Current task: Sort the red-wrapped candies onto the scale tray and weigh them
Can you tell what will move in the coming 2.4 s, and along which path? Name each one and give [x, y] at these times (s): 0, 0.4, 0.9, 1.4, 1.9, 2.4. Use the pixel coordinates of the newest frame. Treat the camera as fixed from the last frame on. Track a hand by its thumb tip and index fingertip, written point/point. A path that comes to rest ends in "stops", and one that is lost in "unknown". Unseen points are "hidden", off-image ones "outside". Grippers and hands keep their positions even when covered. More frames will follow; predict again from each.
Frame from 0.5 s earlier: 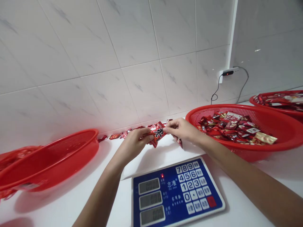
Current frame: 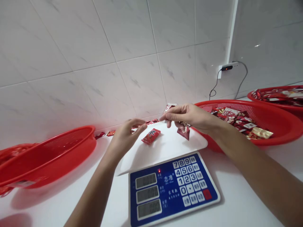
red candy packet with white lettering: [170, 110] [149, 119] [156, 131] [158, 129] [156, 131] hidden
dark red candy packet: [184, 131] [180, 138] [180, 138] [181, 137] [179, 138] [169, 133]
left hand: [150, 126]/[150, 128] [153, 122]/[151, 125] [153, 133]/[156, 134] [155, 122]/[153, 125] [155, 129]/[152, 140] [168, 131]/[165, 137]
right hand: [162, 118]/[159, 122] [152, 127]/[154, 125] [155, 123]/[160, 126] [157, 123]/[158, 125] [161, 123]/[157, 125] [156, 113]/[154, 106]

